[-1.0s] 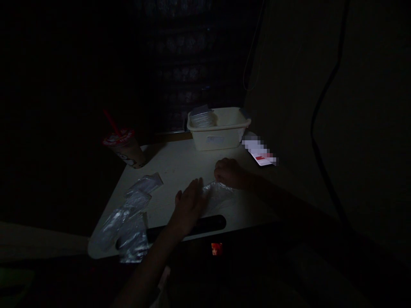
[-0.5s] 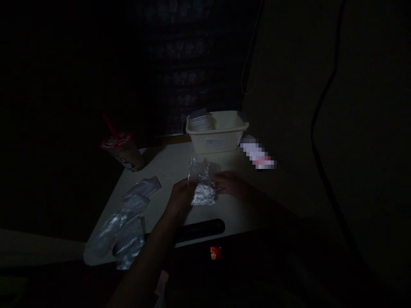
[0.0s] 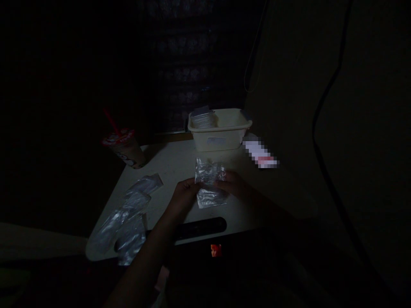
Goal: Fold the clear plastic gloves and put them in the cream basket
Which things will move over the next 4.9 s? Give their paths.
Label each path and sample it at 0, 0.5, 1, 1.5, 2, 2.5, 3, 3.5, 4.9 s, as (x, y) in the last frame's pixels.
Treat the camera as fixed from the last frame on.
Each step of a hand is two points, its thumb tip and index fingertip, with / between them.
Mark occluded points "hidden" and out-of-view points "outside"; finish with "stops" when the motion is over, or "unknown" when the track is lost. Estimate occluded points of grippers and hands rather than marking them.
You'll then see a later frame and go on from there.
clear plastic glove: (211, 182) (213, 190) (213, 190) (214, 190) (214, 190) (206, 179) (207, 109) (199, 109) hidden
clear plastic glove: (116, 222) (116, 222) (116, 222) (116, 222) (116, 222) (116, 222) (116, 222) hidden (135, 197)
left hand: (204, 184)/(207, 184) (200, 191)/(208, 186) (209, 199)/(208, 184) (211, 200)/(208, 183) (211, 196)/(207, 182) (200, 179)/(198, 180) (186, 139)/(185, 137) (170, 151)/(172, 147) (137, 201)/(145, 203)
right hand: (214, 184)/(213, 184) (224, 179)/(218, 178) (206, 194)/(201, 182) (206, 203)/(205, 184) (212, 187)/(208, 181) (212, 174)/(213, 172) (218, 111)/(220, 104) (206, 106)/(209, 103) (149, 185)/(150, 185)

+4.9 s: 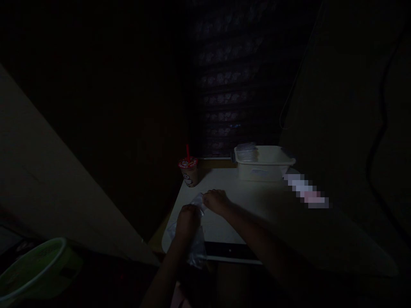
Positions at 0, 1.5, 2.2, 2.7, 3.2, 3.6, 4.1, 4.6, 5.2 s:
clear plastic glove: (195, 208) (277, 183) (284, 188) (271, 201) (267, 209) (270, 215) (261, 215) (258, 211) (255, 206)
left hand: (196, 212)/(200, 215) (242, 175)/(244, 175) (243, 173)/(240, 182) (240, 198)/(237, 202) (256, 229)/(259, 219) (251, 222)/(243, 208) (260, 235)/(248, 214) (260, 235)/(252, 216) (275, 253)/(271, 229)
right hand: (205, 200)/(204, 201) (267, 172)/(260, 175) (286, 173)/(279, 174) (267, 184)/(263, 183) (266, 222)/(256, 216) (279, 203)/(273, 200) (245, 196)/(237, 191) (238, 190)/(232, 186) (247, 187)/(242, 186)

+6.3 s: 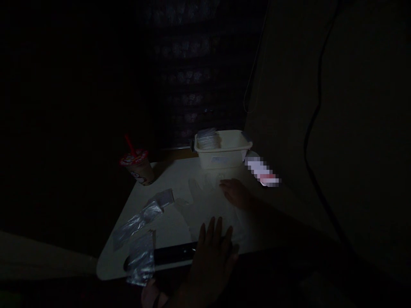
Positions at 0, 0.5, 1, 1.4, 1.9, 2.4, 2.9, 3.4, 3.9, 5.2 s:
clear plastic glove: (213, 208) (207, 216) (202, 216) (210, 212) (212, 212) (213, 212) (212, 211) (212, 209) (213, 208) (223, 210)
left hand: (237, 255)/(234, 230) (188, 221)/(189, 211) (182, 231)/(184, 222) (191, 224)/(183, 212) (187, 229)/(188, 226) (186, 240)/(190, 231) (185, 232)/(188, 215) (202, 243)/(198, 219) (200, 243)/(201, 219) (219, 201)/(224, 190)
right hand: (227, 192)/(219, 187) (210, 205)/(207, 207) (180, 202)/(182, 201) (193, 184)/(193, 186) (195, 189)/(195, 189) (201, 197)/(194, 190) (200, 190)/(194, 187) (195, 217)/(192, 201) (226, 182)/(224, 181) (228, 184)/(226, 186)

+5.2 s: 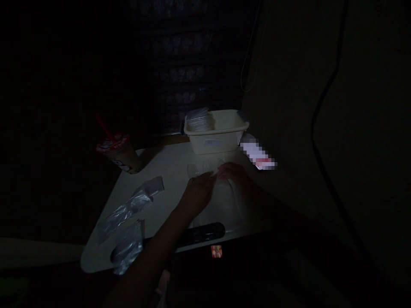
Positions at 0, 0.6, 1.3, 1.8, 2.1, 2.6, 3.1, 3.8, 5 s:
clear plastic glove: (215, 197) (220, 198) (221, 199) (218, 206) (221, 211) (224, 208) (223, 195) (220, 190) (222, 192)
left hand: (211, 187)/(217, 175) (215, 187)/(217, 180) (219, 197)/(220, 180) (188, 215)/(195, 195) (192, 233)/(204, 207) (203, 215)/(211, 210) (201, 197)/(204, 199) (199, 193)/(199, 184) (219, 205)/(209, 185)
right hand: (221, 169)/(219, 171) (235, 186)/(230, 183) (235, 198)/(228, 184) (242, 237)/(234, 231) (243, 229)/(236, 227) (246, 208)/(237, 206) (240, 196)/(237, 199) (238, 192)/(236, 181) (233, 192)/(232, 177)

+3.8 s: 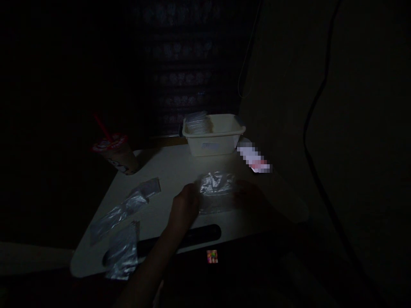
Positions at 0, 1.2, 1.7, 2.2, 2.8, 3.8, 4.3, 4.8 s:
clear plastic glove: (216, 192) (218, 194) (215, 191) (223, 192) (209, 199) (215, 202) stops
left hand: (195, 195)/(196, 186) (215, 207)/(205, 187) (228, 214)/(229, 214) (224, 204)/(226, 209) (198, 192)/(199, 193) (199, 200)/(203, 185) (199, 212)/(201, 193) (201, 210)/(200, 193)
right hand: (234, 194)/(232, 183) (229, 194)/(228, 180) (230, 190)/(226, 183) (241, 177)/(233, 171) (216, 189)/(215, 192) (229, 183)/(224, 187) (197, 212)/(198, 192) (223, 198)/(223, 186)

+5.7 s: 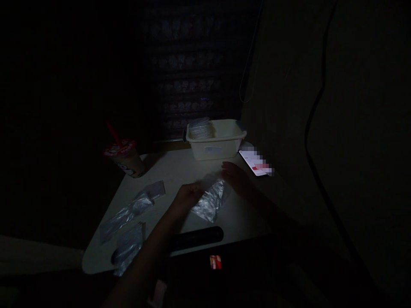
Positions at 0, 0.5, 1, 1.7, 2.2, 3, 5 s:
clear plastic glove: (210, 198) (210, 194) (213, 198) (212, 201) (214, 201) (217, 200) (197, 124)
left hand: (206, 190)/(203, 198) (205, 187)/(203, 193) (204, 195)/(207, 197) (210, 206)/(213, 191) (209, 211)/(212, 194) (209, 210)/(212, 194) (174, 165)/(177, 161)
right hand: (219, 175)/(219, 167) (214, 190)/(218, 195) (217, 194)/(217, 194) (214, 195)/(210, 185) (206, 209)/(208, 191) (220, 191)/(218, 187) (197, 106)/(197, 106)

